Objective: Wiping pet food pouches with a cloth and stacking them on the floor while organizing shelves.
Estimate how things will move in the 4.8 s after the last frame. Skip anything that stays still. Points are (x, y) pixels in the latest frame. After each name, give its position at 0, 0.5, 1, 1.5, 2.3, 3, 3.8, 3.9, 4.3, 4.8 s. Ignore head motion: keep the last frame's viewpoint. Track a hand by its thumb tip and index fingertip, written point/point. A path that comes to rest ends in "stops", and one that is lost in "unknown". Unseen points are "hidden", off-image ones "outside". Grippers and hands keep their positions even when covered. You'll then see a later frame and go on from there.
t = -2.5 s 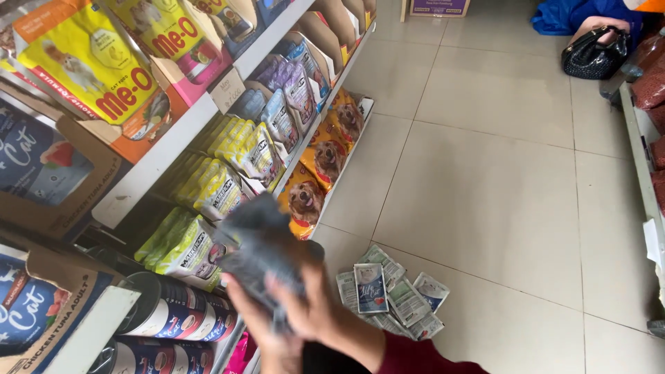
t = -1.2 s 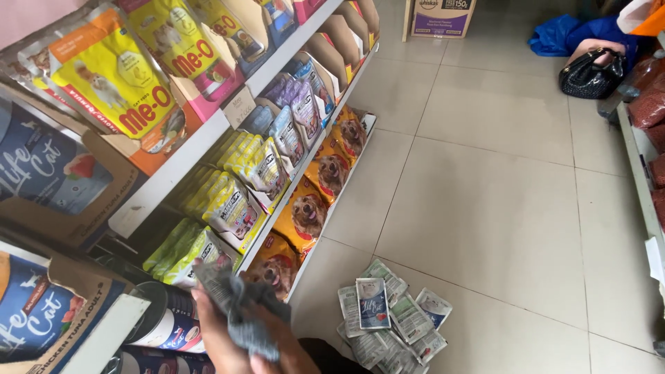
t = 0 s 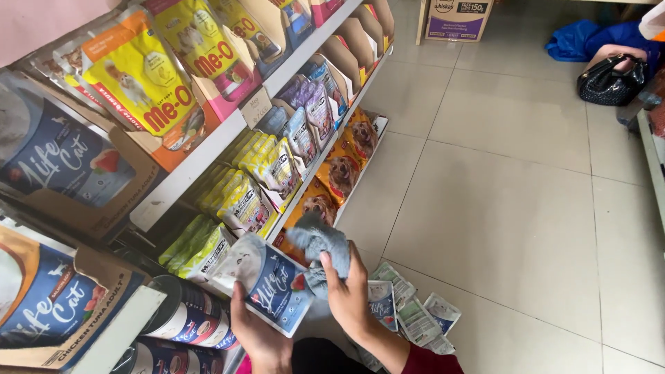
gray-blue cloth: (320, 252) (299, 238) (297, 295) (296, 295) outside outside outside outside outside (19, 222)
blue Life Cat pouch: (262, 284) (287, 274) (253, 248) (230, 283) outside outside outside outside hidden hidden
left hand: (239, 287)/(255, 268) (293, 275)/(282, 247) (258, 254)/(258, 237) (233, 267)/(222, 270) outside outside outside outside outside (42, 225)/(40, 193)
right hand: (323, 257)/(322, 249) (287, 234)/(287, 201) (285, 273)/(280, 279) (279, 275)/(279, 303) outside outside outside outside outside outside

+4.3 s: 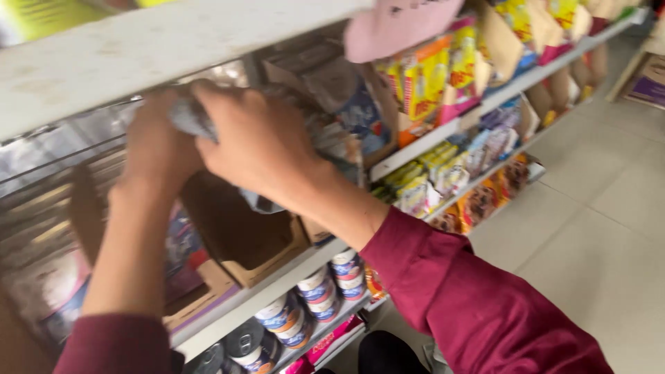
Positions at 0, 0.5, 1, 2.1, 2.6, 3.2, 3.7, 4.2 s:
gray-blue cloth: (197, 119) (447, 134) (513, 269) (449, 331) (477, 310) (470, 274) (468, 264) (476, 265)
blue Life Cat pouch: (460, 316) (460, 316) (460, 316) (460, 316) (455, 272) (477, 248) (468, 237) (454, 243)
left hand: (206, 134)/(196, 116) (380, 136)/(386, 116) (464, 253)/(469, 250) (457, 316)/(447, 309) (453, 270)/(430, 265) (450, 242)/(477, 245) (459, 251)/(483, 257) (449, 252)/(469, 258)
right hand: (210, 131)/(204, 106) (426, 145)/(451, 96) (495, 235)/(499, 236) (452, 317)/(460, 321) (460, 278)/(466, 278) (453, 291)/(470, 255) (437, 298)/(445, 278) (438, 312)/(456, 277)

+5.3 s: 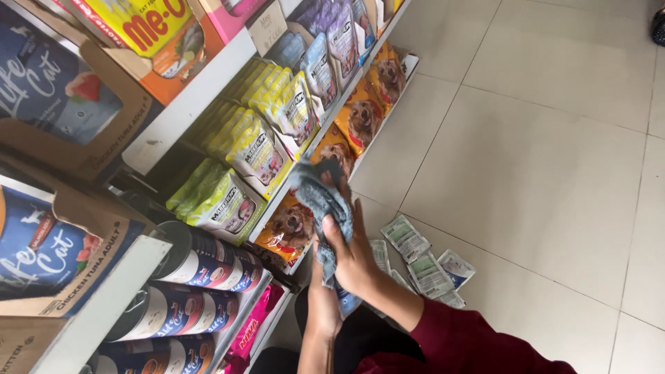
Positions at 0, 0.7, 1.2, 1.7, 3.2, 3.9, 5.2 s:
gray-blue cloth: (322, 206) (366, 300) (402, 243) (330, 194) (383, 306) outside outside
blue Life Cat pouch: (343, 286) (344, 215) (281, 231) (348, 282) (329, 235) outside (49, 267)
left hand: (318, 250)/(330, 225) (343, 243)/(338, 217) (226, 236)/(265, 192) (324, 265)/(345, 239) (314, 237)/(326, 238) outside outside
right hand: (329, 220)/(338, 177) (357, 269)/(353, 254) (398, 256)/(393, 231) (323, 210)/(323, 236) (362, 252)/(360, 263) outside outside

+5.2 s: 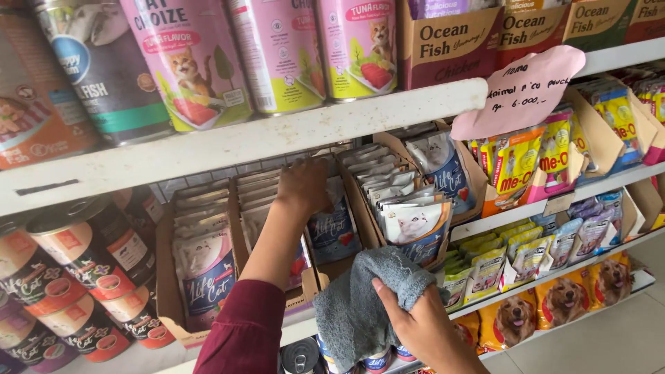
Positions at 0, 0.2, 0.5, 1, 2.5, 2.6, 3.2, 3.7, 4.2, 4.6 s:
gray-blue cloth: (364, 303) (366, 301) (369, 301) (372, 296) outside outside outside outside outside outside
blue Life Cat pouch: (332, 221) (331, 223) (328, 194) (329, 197) hidden hidden hidden hidden hidden hidden
green and blue Life Cat pouch: hidden hidden hidden hidden hidden hidden outside outside outside (500, 340)
left hand: (325, 207)/(319, 173) (327, 215)/(320, 179) (319, 189)/(326, 158) (319, 185)/(325, 160) outside outside outside outside (483, 367)/outside (466, 313)/(491, 317)
right hand: (375, 287)/(369, 269) (375, 288)/(369, 269) (376, 287)/(371, 270) (376, 285)/(370, 271) (565, 373)/outside outside outside outside (540, 360)/(540, 360) outside/(553, 358)

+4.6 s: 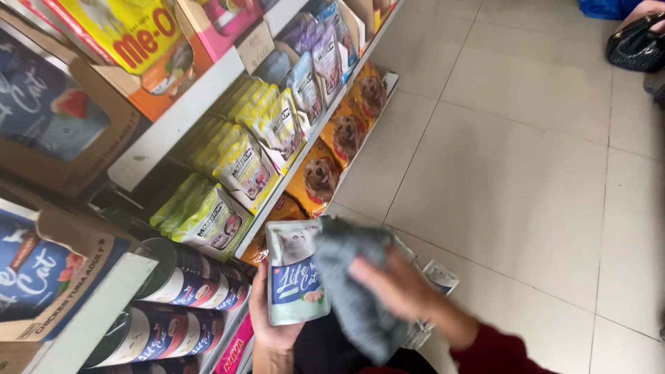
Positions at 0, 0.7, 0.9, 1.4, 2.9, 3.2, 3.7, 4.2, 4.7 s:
gray-blue cloth: (355, 286) (330, 201) (328, 232) (352, 218) (317, 297) (342, 293) (373, 243) (355, 223) (357, 279)
green and blue Life Cat pouch: (296, 272) (326, 306) (329, 308) (339, 314) (282, 262) (300, 269) (331, 274) (344, 282) (330, 257)
left hand: (263, 264)/(286, 247) (300, 288)/(325, 268) (288, 275)/(296, 243) (309, 267)/(319, 234) (277, 288)/(276, 244) (273, 292)/(281, 247) (316, 286)/(339, 259) (331, 311)/(352, 259) (337, 297)/(349, 259)
right hand: (354, 267)/(334, 260) (310, 223)/(292, 212) (311, 265)/(294, 259) (332, 230)/(316, 264) (299, 344)/(290, 324) (325, 300)/(318, 276) (347, 247)/(346, 251) (359, 228)/(353, 219) (331, 272)/(333, 241)

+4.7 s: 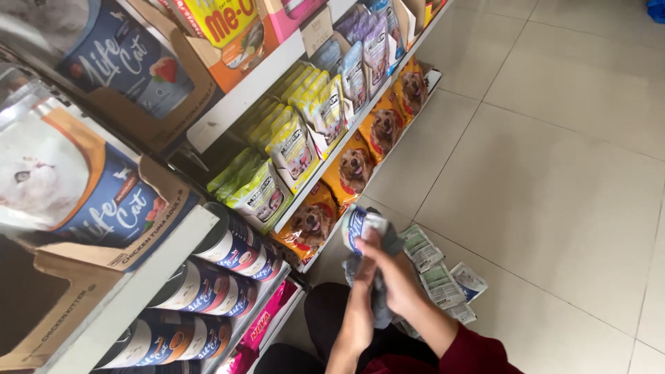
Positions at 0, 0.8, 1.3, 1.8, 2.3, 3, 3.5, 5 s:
gray-blue cloth: (382, 260) (425, 229) (361, 249) outside outside (168, 340) (224, 281) (450, 295)
green and blue Life Cat pouch: (362, 234) (374, 275) (309, 269) outside outside (20, 224) hidden hidden
left hand: (364, 271)/(376, 240) (378, 280)/(368, 276) (302, 279)/(300, 261) outside outside outside (90, 260)/(58, 259) (400, 329)/(396, 318)
right hand: (359, 249)/(362, 223) (410, 215)/(403, 232) (324, 255)/(329, 254) outside outside (127, 353)/(128, 348) (185, 282)/(178, 278) (444, 325)/(436, 315)

